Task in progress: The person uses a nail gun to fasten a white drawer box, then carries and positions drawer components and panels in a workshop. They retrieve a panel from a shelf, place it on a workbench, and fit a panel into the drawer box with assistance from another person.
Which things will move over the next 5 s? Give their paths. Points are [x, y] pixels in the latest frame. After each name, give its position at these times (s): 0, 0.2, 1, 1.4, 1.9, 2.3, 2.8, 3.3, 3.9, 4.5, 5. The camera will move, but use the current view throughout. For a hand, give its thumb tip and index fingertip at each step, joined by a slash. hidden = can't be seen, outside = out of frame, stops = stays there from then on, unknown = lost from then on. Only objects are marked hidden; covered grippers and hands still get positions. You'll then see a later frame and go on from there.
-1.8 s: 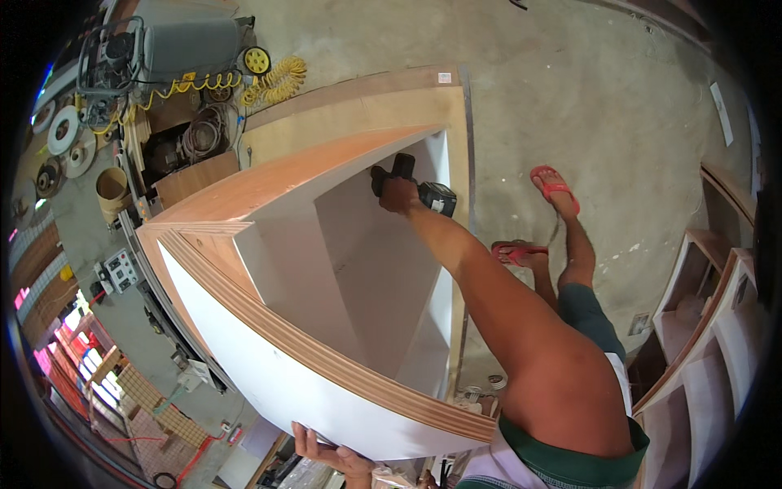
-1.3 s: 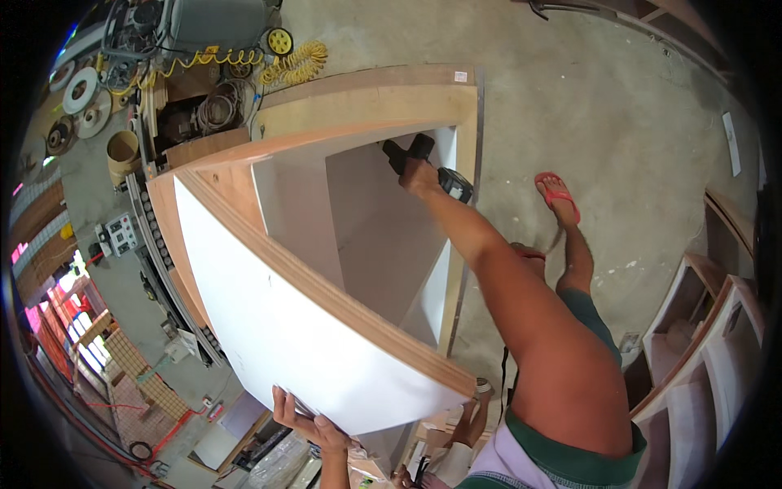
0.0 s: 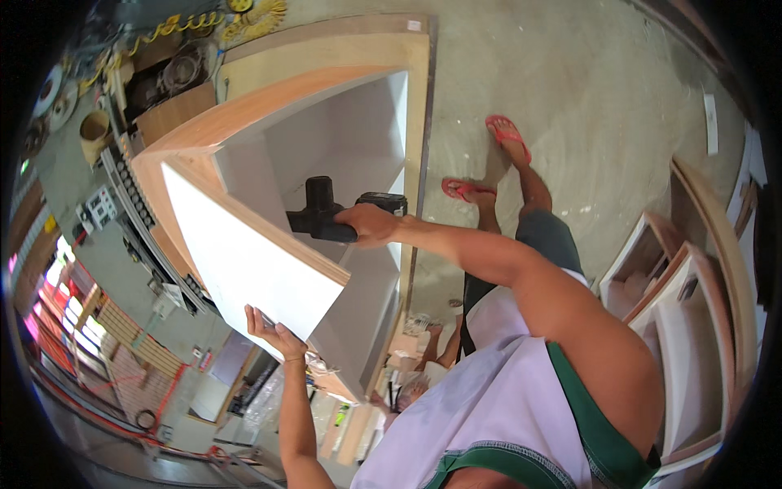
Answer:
black cordless blower: [325, 218] [325, 210] [329, 175] [359, 190] [397, 210] [435, 170] [448, 181] [464, 199] [527, 241] [568, 349] [666, 278]
left hand: [279, 323]/[254, 309] [281, 324]/[256, 308] [283, 320]/[261, 307] [284, 318]/[262, 306] [283, 317]/[258, 307] [281, 316]/[258, 305] [278, 311]/[257, 302] [349, 325]/[341, 324] [495, 314]/[498, 308] [452, 275]/[456, 271] [482, 186]/[486, 184]
right hand: [348, 242]/[342, 230] [344, 231]/[337, 220] [319, 220]/[322, 208] [358, 234]/[354, 220] [385, 222]/[377, 207] [459, 201]/[460, 187] [462, 186]/[468, 178] [474, 210]/[481, 196] [534, 246]/[543, 238] [602, 367]/[606, 347] [690, 304]/[690, 274]

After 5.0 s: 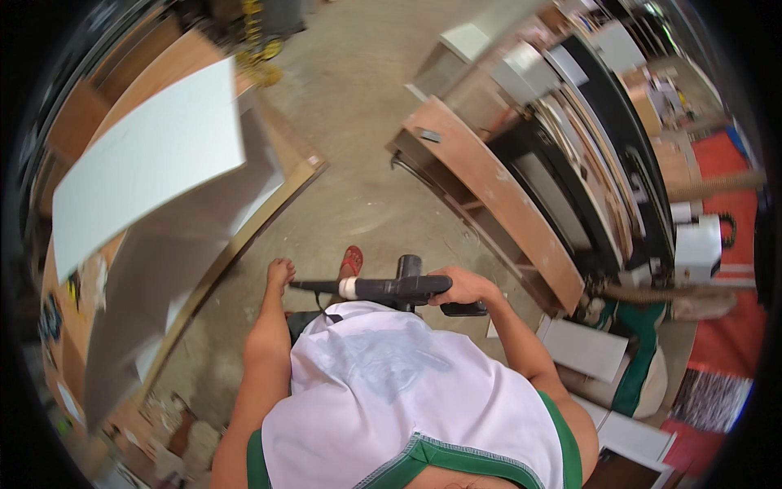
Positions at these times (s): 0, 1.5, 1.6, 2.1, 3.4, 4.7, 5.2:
black cordless blower: [407, 287] [486, 34] [485, 30] [476, 19] [457, 39] hidden hidden
left hand: [287, 259]/[290, 261] [338, 100]/[335, 104] [334, 96]/[331, 100] [329, 64]/[328, 69] outside outside outside
right hand: [429, 303]/[428, 292] [476, 45]/[475, 50] [474, 41]/[473, 46] [467, 26]/[469, 29] [461, 38]/[466, 42] [476, 33]/[477, 36] [474, 36]/[474, 39]

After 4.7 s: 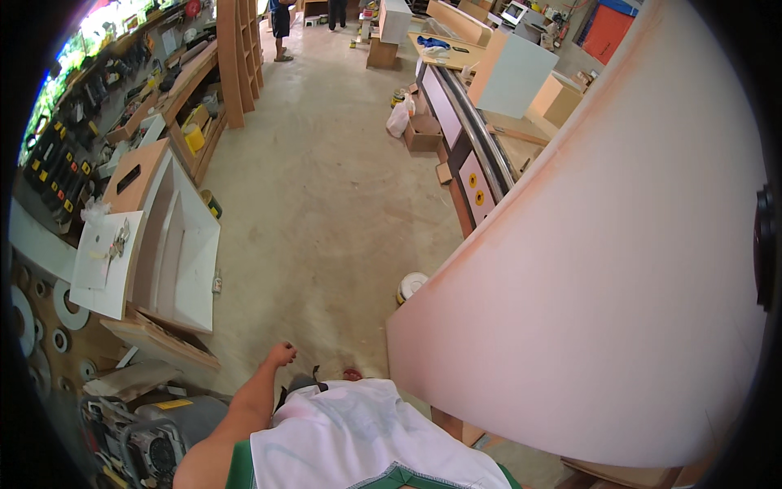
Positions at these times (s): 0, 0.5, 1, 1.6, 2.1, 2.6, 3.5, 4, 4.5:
left hand: [295, 349]/[293, 351] [293, 323]/[291, 326] [263, 271]/[262, 274] [275, 193]/[274, 198] [258, 174]/[258, 177] [261, 111]/[261, 115] [257, 80]/[257, 83] [267, 70]/[266, 73] [284, 55]/[283, 58]
right hand: [467, 383]/[467, 379] [471, 394]/[471, 391] [444, 392]/[442, 390] [388, 212]/[388, 217] [339, 146]/[340, 153] [326, 147]/[329, 151] [305, 85]/[305, 88] [310, 78]/[310, 81] [324, 35]/[324, 38]

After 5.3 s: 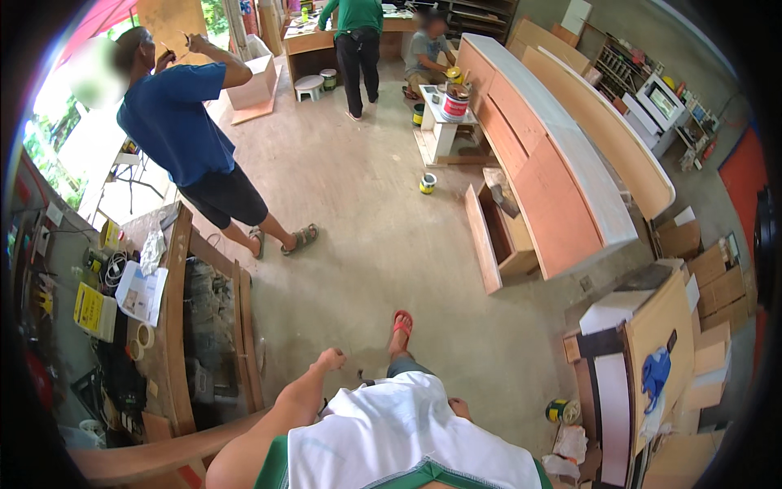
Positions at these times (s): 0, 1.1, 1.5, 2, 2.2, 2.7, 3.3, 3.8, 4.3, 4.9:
left hand: [344, 356]/[342, 358] [326, 175]/[324, 182] [322, 156]/[320, 162] [294, 136]/[294, 143] [273, 130]/[272, 135] [250, 127]/[250, 132] [227, 109]/[227, 113] [205, 102]/[205, 106] [202, 92]/[202, 95] [194, 89]/[194, 92]
right hand: [448, 397]/[446, 399] [419, 219]/[419, 225] [388, 113]/[388, 115] outside outside [262, 25]/[261, 29] [235, 65]/[235, 67] [259, 86]/[260, 88] [239, 66]/[239, 68] [230, 83]/[230, 85]

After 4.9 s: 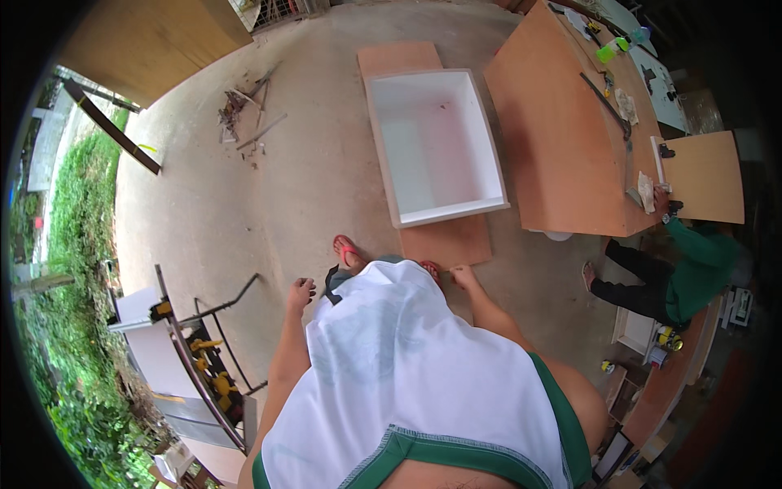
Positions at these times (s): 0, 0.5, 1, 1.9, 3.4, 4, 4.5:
left hand: [311, 279]/[312, 280] [284, 217]/[286, 220] [262, 129]/[264, 134] [294, 15]/[293, 20] outside [464, 4]/[461, 6] [463, 6]/[461, 7]
right hand: [447, 265]/[446, 268] [404, 207]/[403, 211] [390, 108]/[390, 114] [357, 64]/[356, 69] [425, 34]/[422, 35] [422, 7]/[419, 11] outside

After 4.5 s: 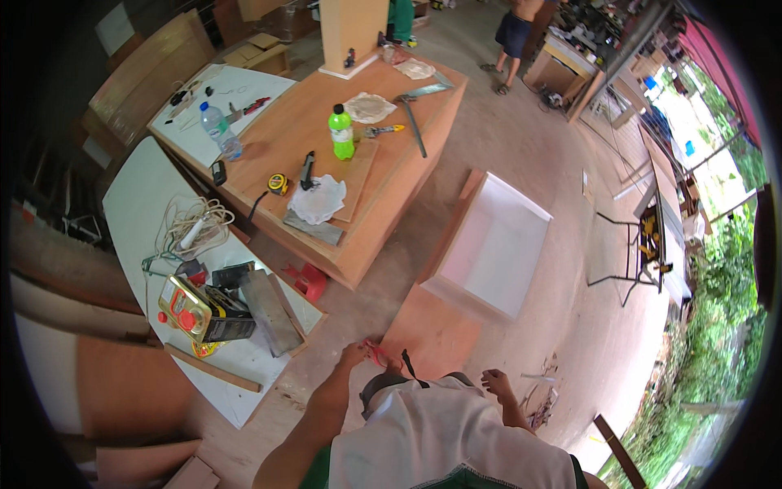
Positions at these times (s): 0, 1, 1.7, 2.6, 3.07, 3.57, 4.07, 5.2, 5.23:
left hand: [366, 350]/[365, 351] [444, 363]/[438, 360] [505, 362]/[500, 359] [540, 289]/[534, 291] [578, 258]/[573, 259] [581, 203]/[574, 203] [568, 199]/[563, 201] [546, 99]/[543, 102] [542, 100]/[540, 103]
right hand: [484, 372]/[483, 374] [525, 404]/[521, 404] [496, 441]/[491, 442] [581, 369]/[577, 371] [624, 296]/[620, 298] [616, 251]/[613, 253] [623, 195]/[621, 198] [585, 121]/[584, 123] [583, 118]/[582, 120]

